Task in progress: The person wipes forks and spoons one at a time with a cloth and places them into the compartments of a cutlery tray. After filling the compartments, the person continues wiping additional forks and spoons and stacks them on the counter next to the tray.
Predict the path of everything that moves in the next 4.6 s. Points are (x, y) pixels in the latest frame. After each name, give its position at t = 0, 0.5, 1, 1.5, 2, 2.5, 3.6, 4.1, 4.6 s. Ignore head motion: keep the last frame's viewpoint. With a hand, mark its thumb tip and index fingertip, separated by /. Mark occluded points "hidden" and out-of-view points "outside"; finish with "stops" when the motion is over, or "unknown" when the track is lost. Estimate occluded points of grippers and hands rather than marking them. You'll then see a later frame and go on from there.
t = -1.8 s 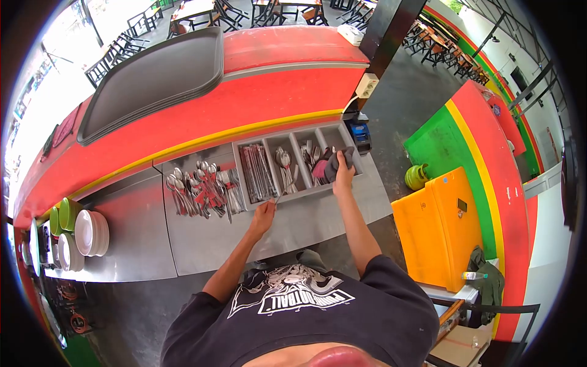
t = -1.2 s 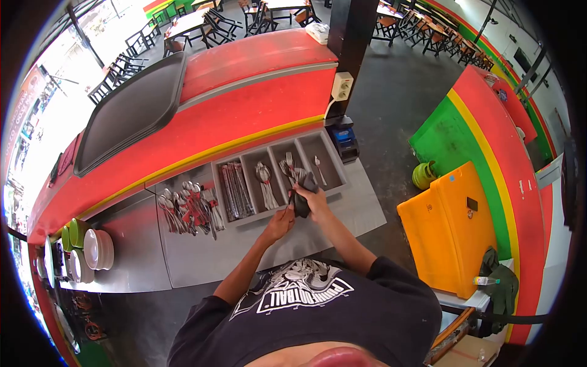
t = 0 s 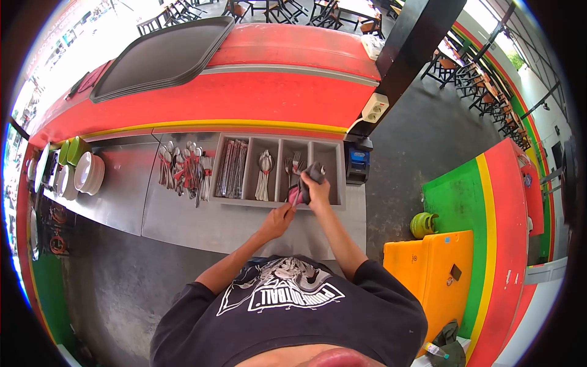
dark grey and pink cloth: (306, 183) (328, 182) (300, 196) (340, 179) (292, 196) (281, 220) (323, 189) (307, 194) (322, 188)
metal fork: (295, 198) (276, 202) (289, 211) (289, 202) (289, 217) hidden (298, 214) (299, 215) (297, 188)
left hand: (292, 209)/(289, 213) (273, 200)/(274, 219) (286, 206)/(276, 227) (276, 213)/(273, 230) (286, 223)/(279, 236) (285, 227)/(280, 231) (285, 229)/(284, 233) (294, 223)/(294, 227) (295, 205)/(294, 211)
right hand: (302, 173)/(306, 172) (338, 170)/(338, 168) (300, 186)/(299, 185) (345, 169)/(346, 167) (297, 200)/(300, 185) (286, 219)/(292, 206) (323, 193)/(332, 180) (308, 200)/(314, 188) (321, 191)/(328, 183)

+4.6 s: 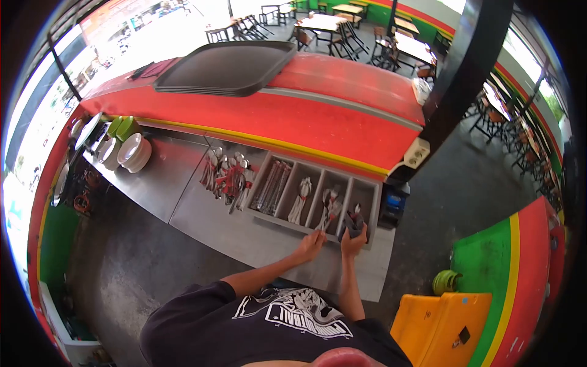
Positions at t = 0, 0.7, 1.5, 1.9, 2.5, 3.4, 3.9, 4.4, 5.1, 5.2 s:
dark grey and pink cloth: (353, 223) (353, 226) (348, 224) (283, 227) (230, 218) (240, 210) (274, 190) (312, 172) (343, 183) (347, 181)
metal fork: (328, 217) (336, 210) (323, 202) hidden hidden hidden hidden hidden hidden hidden
metal fork: hidden hidden hidden hidden (221, 197) (253, 187) (263, 203) (296, 189) (316, 217) (308, 220)
left hand: (323, 233)/(321, 239) (329, 219)/(327, 217) (319, 225)/(318, 224) (230, 216)/(227, 214) (223, 202)/(223, 206) (244, 205)/(246, 206) (259, 208)/(260, 211) (279, 211)/(282, 215) (304, 236)/(304, 238) (299, 237)/(297, 238)
right hand: (351, 225)/(359, 219) (351, 227)/(361, 222) (349, 221)/(357, 219) (275, 228)/(291, 224) (223, 225)/(234, 212) (238, 209)/(245, 207) (274, 197)/(275, 187) (310, 175)/(318, 172) (343, 186)/(349, 182) (349, 181)/(356, 179)

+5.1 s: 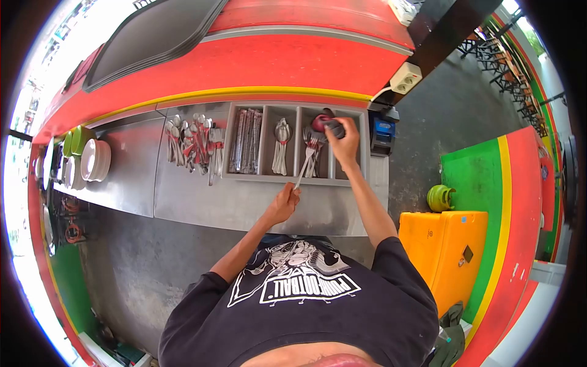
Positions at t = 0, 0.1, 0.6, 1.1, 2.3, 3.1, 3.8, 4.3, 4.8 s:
dark grey and pink cloth: (327, 124) (333, 120) (290, 156) (305, 132) (274, 141) (286, 143) (328, 162) (320, 167) (331, 165)
metal fork: (305, 166) (296, 171) (295, 168) (294, 165) (276, 176) (290, 178) (299, 162) (305, 148) (311, 148)
left hand: (297, 191)/(297, 192) (291, 192)/(289, 193) (289, 168)/(293, 179) (287, 182)/(286, 200) (280, 186)/(282, 205) (283, 191)/(281, 207) (298, 172)/(298, 189) (309, 158)/(309, 171) (311, 163)/(307, 154)
right hand: (328, 127)/(335, 121) (335, 120)/(343, 116) (293, 162)/(300, 148) (308, 131)/(314, 120) (272, 143)/(282, 130) (290, 144)/(295, 133) (334, 151)/(341, 154) (320, 161)/(328, 161) (339, 160)/(340, 165)

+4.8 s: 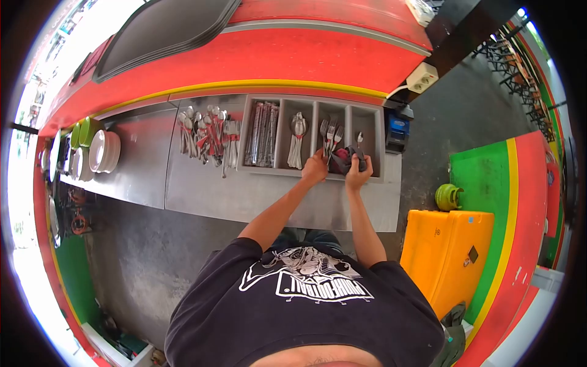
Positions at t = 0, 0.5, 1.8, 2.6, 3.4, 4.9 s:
dark grey and pink cloth: (348, 161) (347, 162) (236, 166) (258, 169) (303, 171) (335, 164)
metal fork: hidden hidden hidden (223, 149) (309, 134) (340, 140)
left hand: (327, 158)/(323, 149) (269, 165)/(268, 161) (234, 162)/(230, 158) (234, 157)/(228, 156) (312, 173)/(311, 163) (332, 175)/(333, 178)
right hand: (355, 155)/(356, 161) (359, 156)/(358, 160) (241, 156)/(243, 157) (266, 159)/(267, 158) (305, 170)/(314, 161) (336, 163)/(345, 157)

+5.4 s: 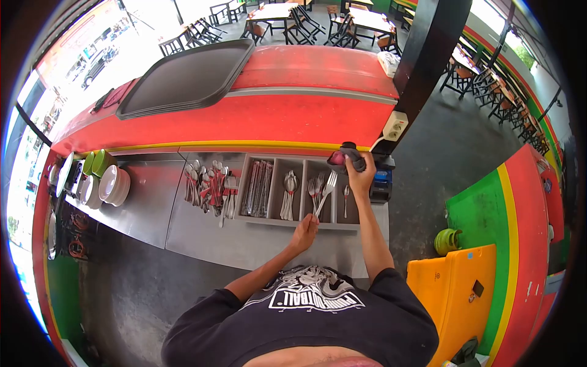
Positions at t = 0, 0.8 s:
dark grey and pink cloth: (347, 159) (318, 221)
right hand: (349, 156)/(357, 155) (317, 224)/(327, 215)

